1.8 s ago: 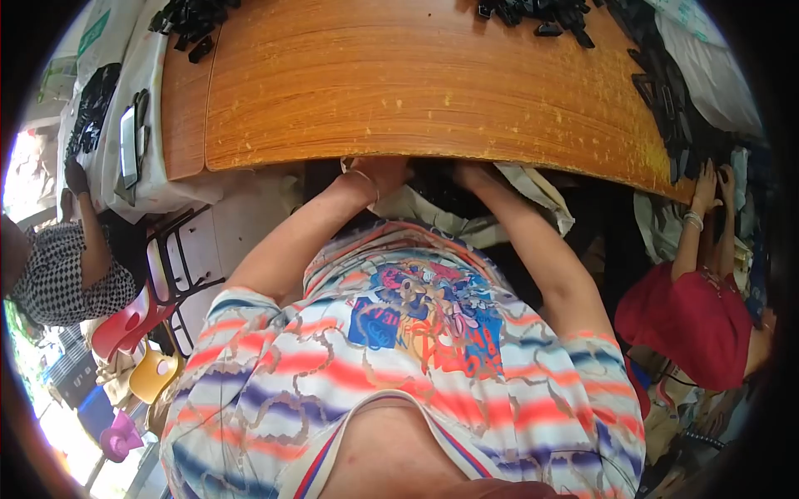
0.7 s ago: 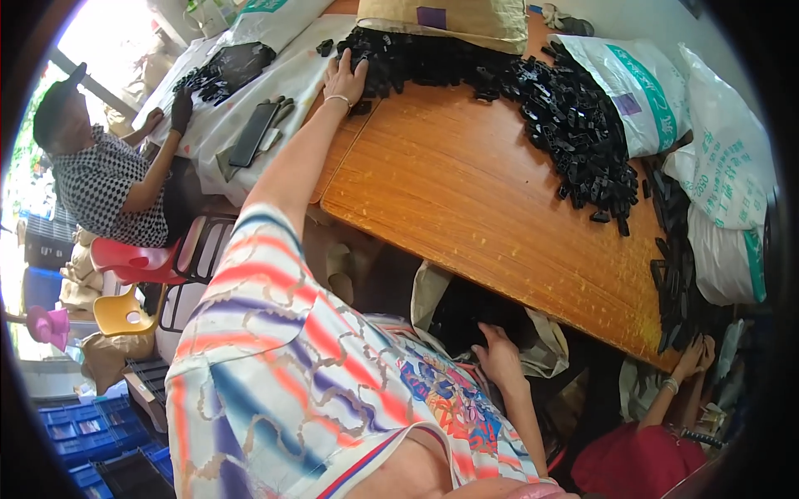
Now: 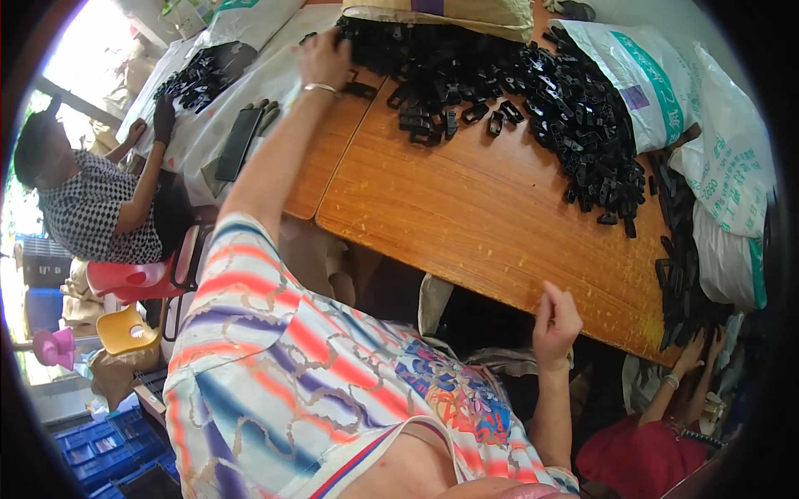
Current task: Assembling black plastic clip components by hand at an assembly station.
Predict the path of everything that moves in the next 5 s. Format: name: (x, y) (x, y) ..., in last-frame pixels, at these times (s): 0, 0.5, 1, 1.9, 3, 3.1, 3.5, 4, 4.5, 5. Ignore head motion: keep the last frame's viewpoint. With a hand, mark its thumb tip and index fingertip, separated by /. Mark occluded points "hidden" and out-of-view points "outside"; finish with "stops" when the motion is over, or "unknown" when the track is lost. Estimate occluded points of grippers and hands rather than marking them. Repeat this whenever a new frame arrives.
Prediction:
black plastic clip frame: hidden hidden hidden (467, 182) (467, 182) (467, 182) (486, 224) (490, 233) (490, 233) hidden
black plastic clip lever: hidden hidden hidden hidden hidden hidden (565, 228) (509, 244) (498, 242) hidden
left hand: (347, 40)/(336, 27) (355, 29)/(350, 18) (381, 37)/(362, 32) (436, 45)/(423, 28) (424, 174)/(429, 161) (427, 176)/(432, 165) (473, 229)/(479, 225) (486, 245)/(492, 228) (483, 241)/(490, 225) (465, 186)/(463, 169)
right hand: (546, 296)/(545, 284) (559, 281)/(557, 271) (557, 279)/(555, 269) (555, 271)/(554, 263) (561, 185)/(575, 177) (560, 183)/(573, 175) (561, 234)/(570, 221) (507, 251)/(510, 236) (505, 254)/(501, 234) (488, 326)/(492, 311)

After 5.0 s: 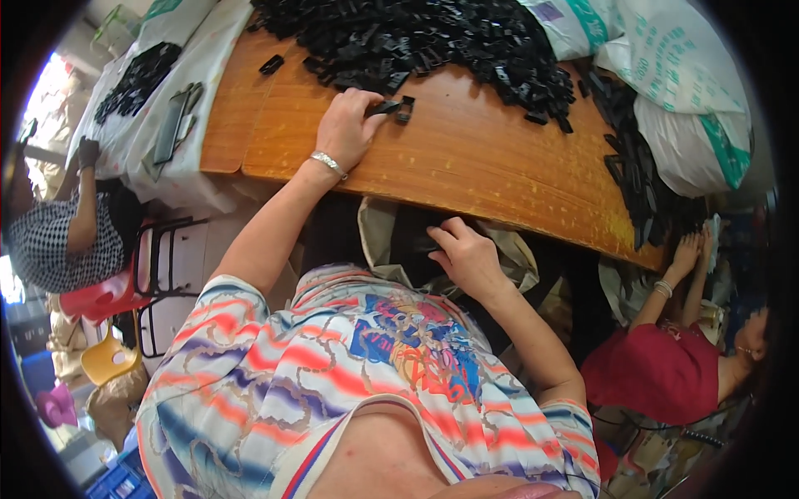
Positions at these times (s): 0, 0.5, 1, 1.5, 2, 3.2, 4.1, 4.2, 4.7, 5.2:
black plastic clip frame: (382, 109) (419, 151) (418, 150) (420, 150) (414, 154) hidden hidden hidden hidden hidden
black plastic clip lever: hidden (535, 118) (510, 150) (456, 142) (423, 154) hidden hidden hidden hidden hidden
black plastic clip frame: (404, 110) (404, 110) (404, 110) (404, 110) (404, 110) (415, 116) (448, 148) (452, 149) (435, 151) (429, 150)
black plastic clip lever: hidden hidden hidden hidden hidden hidden hidden (469, 149) (453, 155) (439, 156)
left hand: (381, 113)/(377, 97) (411, 145)/(410, 140) (408, 160)/(412, 134) (408, 157)/(406, 141) (409, 161)/(408, 143) (406, 116)/(416, 109) (451, 157)/(450, 141) (450, 153)/(451, 142) (429, 161)/(432, 139) (423, 157)/(427, 143)
right hand: (437, 248)/(436, 229) (535, 124)/(537, 110) (514, 134)/(516, 138) (461, 153)/(461, 137) (441, 160)/(432, 150) (488, 171)/(485, 163) (459, 140)/(463, 137) (460, 146)/(467, 133) (448, 162)/(453, 147) (441, 170)/(443, 146)

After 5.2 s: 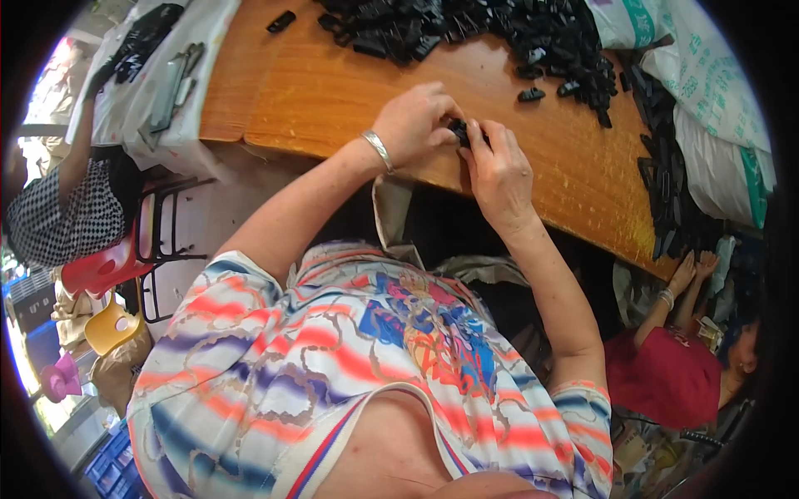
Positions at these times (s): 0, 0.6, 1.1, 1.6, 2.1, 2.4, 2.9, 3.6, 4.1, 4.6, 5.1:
black plastic clip frame: hidden (393, 63) (441, 116) (441, 114) (436, 115) (444, 135) hidden hidden hidden hidden hidden
black plastic clip lever: (531, 95) (531, 95) (523, 96) (475, 109) (444, 116) (452, 137) hidden hidden hidden hidden hidden
black plastic clip frame: hidden hidden hidden hidden hidden hidden (395, 46) (449, 118) (441, 119) hidden hidden
black plastic clip lever: hidden hidden hidden hidden hidden hidden hidden (470, 108) (449, 123) hidden hidden
left hand: (449, 133)/(454, 117) (382, 64)/(384, 55) (429, 116)/(428, 98) (425, 120)/(423, 101) (426, 121)/(427, 104) (424, 124)/(426, 107) (384, 47)/(398, 31) (432, 123)/(437, 102) (434, 123)/(435, 106) (398, 62)/(401, 51) (449, 133)/(451, 115)
right hand: (467, 149)/(472, 123) (490, 193)/(488, 183) (527, 103)/(524, 87) (479, 119)/(483, 105) (453, 132)/(455, 121) (458, 150)/(459, 133) (506, 154)/(509, 145) (476, 118)/(476, 100) (461, 135)/(453, 111) (463, 224)/(463, 204) (538, 90)/(529, 77)

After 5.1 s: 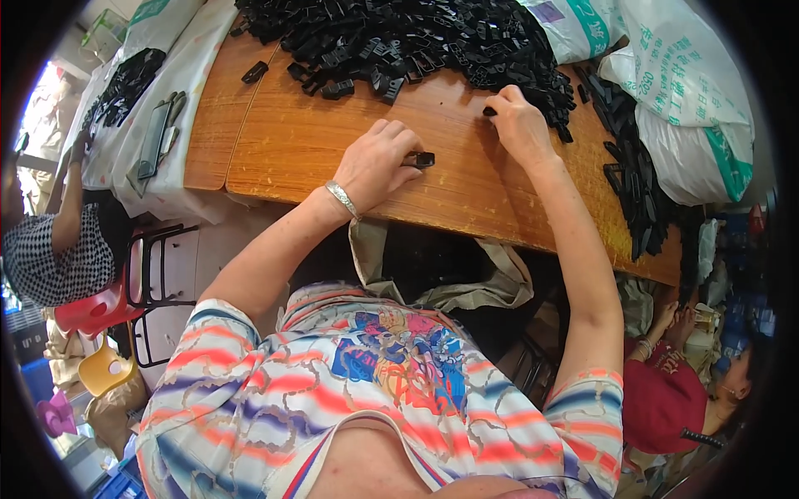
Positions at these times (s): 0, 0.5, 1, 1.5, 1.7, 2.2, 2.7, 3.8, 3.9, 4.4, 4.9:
black plastic clip lever: (492, 111) (487, 136) (424, 150) (420, 154) (413, 158) hidden hidden hidden hidden hidden hidden
black plastic clip frame: (337, 90) (337, 90) (337, 90) (337, 90) (337, 90) (337, 87) (410, 141) (409, 150) (408, 150) (421, 216) hidden
black plastic clip lever: hidden hidden hidden hidden hidden hidden hidden (419, 150) (418, 151) (427, 219) hidden
black plastic clip frame: hidden hidden hidden hidden hidden hidden hidden (391, 89) (391, 89) (391, 89) (405, 116)
left hand: (413, 169)/(414, 151) (404, 160)/(403, 139) (404, 162)/(403, 143) (406, 161)/(405, 144) (404, 161)/(401, 144) (340, 91)/(335, 79) (406, 146)/(412, 128) (401, 156)/(399, 139) (401, 155)/(399, 139) (396, 121)/(386, 98) (392, 115)/(392, 111)
right hand: (497, 114)/(487, 103) (483, 145)/(494, 124) (429, 157)/(426, 142) (428, 163)/(424, 144) (421, 168)/(415, 145) (430, 263)/(430, 244) (527, 118)/(520, 109) (433, 155)/(420, 138) (433, 160)/(419, 141) (436, 228)/(432, 205) (484, 115)/(472, 104)

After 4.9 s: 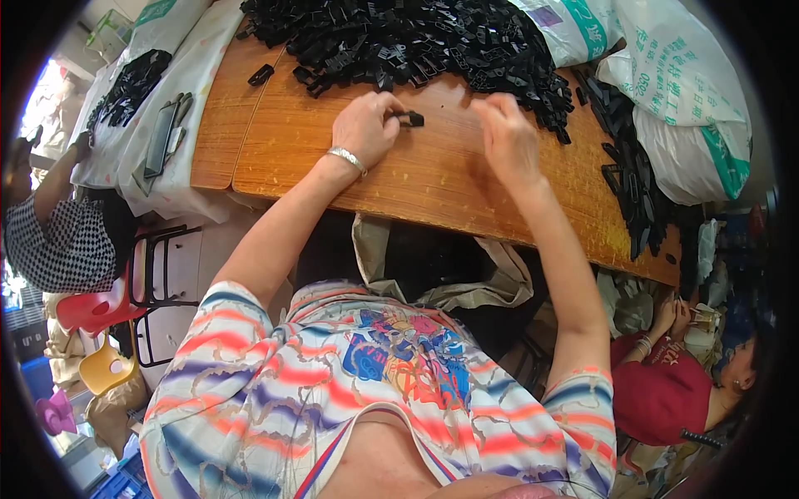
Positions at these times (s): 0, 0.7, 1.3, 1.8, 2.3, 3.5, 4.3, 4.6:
black plastic clip frame: (408, 119) (409, 151) (406, 151) hidden hidden hidden hidden hidden
black plastic clip frame: hidden hidden hidden hidden (428, 146) (416, 157) (411, 157) (416, 175)
black plastic clip lever: hidden (484, 94) (484, 94) (484, 94) (484, 96) (446, 154) (418, 160) (421, 178)
left hand: (395, 118)/(396, 114) (405, 160)/(404, 141) (405, 157)/(403, 141) (373, 91)/(388, 73) (422, 141)/(433, 132) (407, 161)/(414, 136) (404, 162)/(407, 144) (405, 171)/(410, 152)
right hand: (485, 118)/(474, 107) (424, 158)/(423, 140) (417, 164)/(414, 137) (425, 270)/(422, 246) (489, 103)/(489, 90) (446, 163)/(450, 148) (425, 169)/(421, 148) (429, 188)/(426, 167)

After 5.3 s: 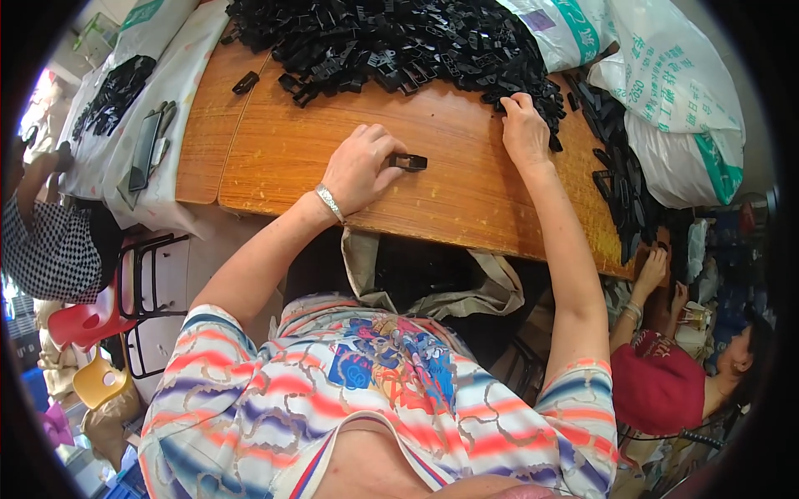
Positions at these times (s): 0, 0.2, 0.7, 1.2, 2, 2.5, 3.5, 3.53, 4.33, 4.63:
black plastic clip lever: (502, 107) (488, 116) (460, 140) (414, 160) hidden hidden hidden hidden hidden hidden
black plastic clip frame: hidden hidden hidden hidden hidden (394, 114) (391, 142) (390, 144) (390, 150) hidden
black plastic clip lever: hidden hidden hidden hidden hidden hidden (443, 133) (433, 134) (396, 153) hidden
left hand: (397, 167)/(398, 150) (395, 167)/(397, 149) (395, 163)/(395, 144) (396, 163)/(395, 147) (377, 76)/(395, 61) (384, 116)/(388, 104) (383, 151)/(378, 135) (383, 152)/(378, 136) (382, 157)/(380, 140) (370, 113)/(364, 97)
right hand: (506, 113)/(504, 100) (491, 119)/(491, 110) (459, 148)/(460, 133) (422, 167)/(415, 151) (452, 241)/(455, 225) (443, 70)/(448, 59) (448, 139)/(440, 127) (438, 142)/(433, 129) (403, 163)/(399, 137) (425, 263)/(420, 234)

